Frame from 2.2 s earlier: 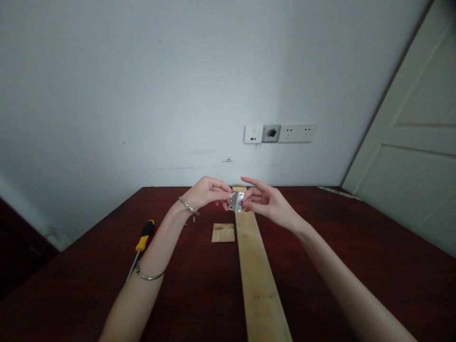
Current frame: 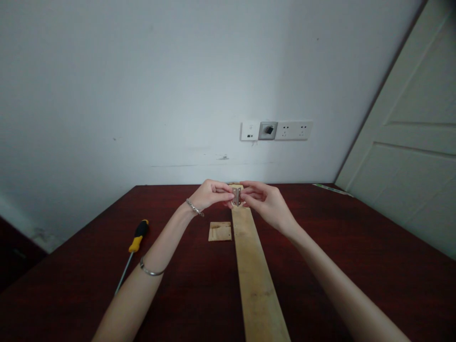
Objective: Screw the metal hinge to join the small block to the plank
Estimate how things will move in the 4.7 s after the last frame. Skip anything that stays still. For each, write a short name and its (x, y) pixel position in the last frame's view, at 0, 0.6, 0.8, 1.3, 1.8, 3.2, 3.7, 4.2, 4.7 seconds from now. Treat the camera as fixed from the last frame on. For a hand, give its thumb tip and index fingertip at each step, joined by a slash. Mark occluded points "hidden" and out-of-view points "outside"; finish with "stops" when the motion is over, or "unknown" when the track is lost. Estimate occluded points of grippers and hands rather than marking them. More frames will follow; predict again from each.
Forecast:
right hand: (241, 197)/(238, 186) (238, 199)/(237, 188) (237, 200)/(238, 189) (241, 201)/(236, 197) (242, 197)/(236, 194) (238, 205)/(237, 188) (239, 204)/(237, 189) (237, 208)/(234, 193) (238, 210)/(231, 193)

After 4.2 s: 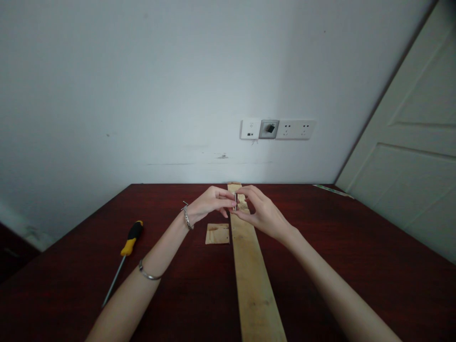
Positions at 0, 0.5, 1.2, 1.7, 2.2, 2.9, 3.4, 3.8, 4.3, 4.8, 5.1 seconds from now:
small silver metal hinge: (236, 201) (235, 202) (243, 194) (240, 198) (240, 197) (238, 200) (236, 198) (235, 199) (238, 198) stops
left hand: (239, 206)/(238, 206) (238, 208)/(238, 208) (237, 201)/(244, 187) (239, 199)/(246, 195) (242, 201)/(249, 196) (237, 200)/(249, 199) (231, 201)/(242, 189) (228, 200)/(238, 188) (238, 204)/(241, 189) (239, 204)/(243, 194) (237, 198)/(241, 195)
right hand: (237, 212)/(234, 195) (237, 213)/(231, 195) (244, 199)/(240, 190) (240, 206)/(237, 193) (241, 200)/(235, 194) (241, 204)/(236, 198) (238, 209)/(235, 196) (239, 209)/(234, 194) (242, 208)/(234, 194) (243, 201)/(238, 190) (245, 199)/(240, 189)

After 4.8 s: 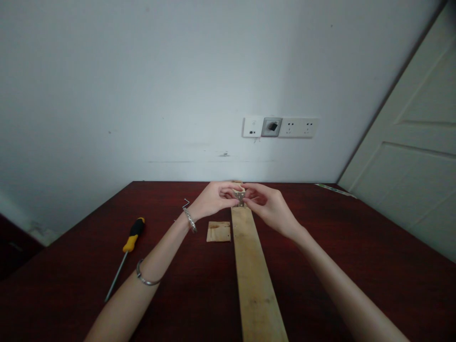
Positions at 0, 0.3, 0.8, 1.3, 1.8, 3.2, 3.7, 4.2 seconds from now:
left hand: (240, 203)/(245, 193) (238, 196)/(243, 193) (238, 197)/(239, 198) (238, 195)/(239, 198) (239, 191)/(241, 196) (237, 193)/(237, 196) (236, 193)/(236, 194) (240, 213)/(246, 193)
right hand: (245, 200)/(240, 188) (246, 197)/(242, 188) (247, 196)/(243, 194) (246, 197)/(243, 187) (237, 205)/(235, 192) (241, 204)/(241, 186) (241, 208)/(239, 191) (244, 212)/(238, 194)

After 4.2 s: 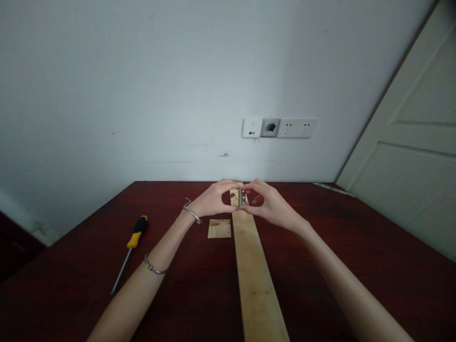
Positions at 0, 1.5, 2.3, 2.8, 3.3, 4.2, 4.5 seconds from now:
small silver metal hinge: (242, 198) (233, 225) stops
left hand: (240, 209)/(245, 190) (230, 233)/(230, 222) (230, 235)/(230, 225) stops
right hand: (243, 207)/(238, 191) (236, 232)/(235, 221) stops

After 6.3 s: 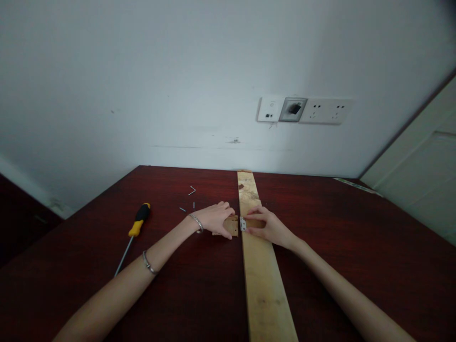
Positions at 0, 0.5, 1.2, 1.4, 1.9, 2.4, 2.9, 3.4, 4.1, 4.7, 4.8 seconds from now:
left hand: (232, 240)/(233, 217) (237, 238)/(239, 212) (241, 235)/(240, 218) (237, 242)/(234, 215) (235, 240)/(235, 216) (240, 234)/(240, 217) stops

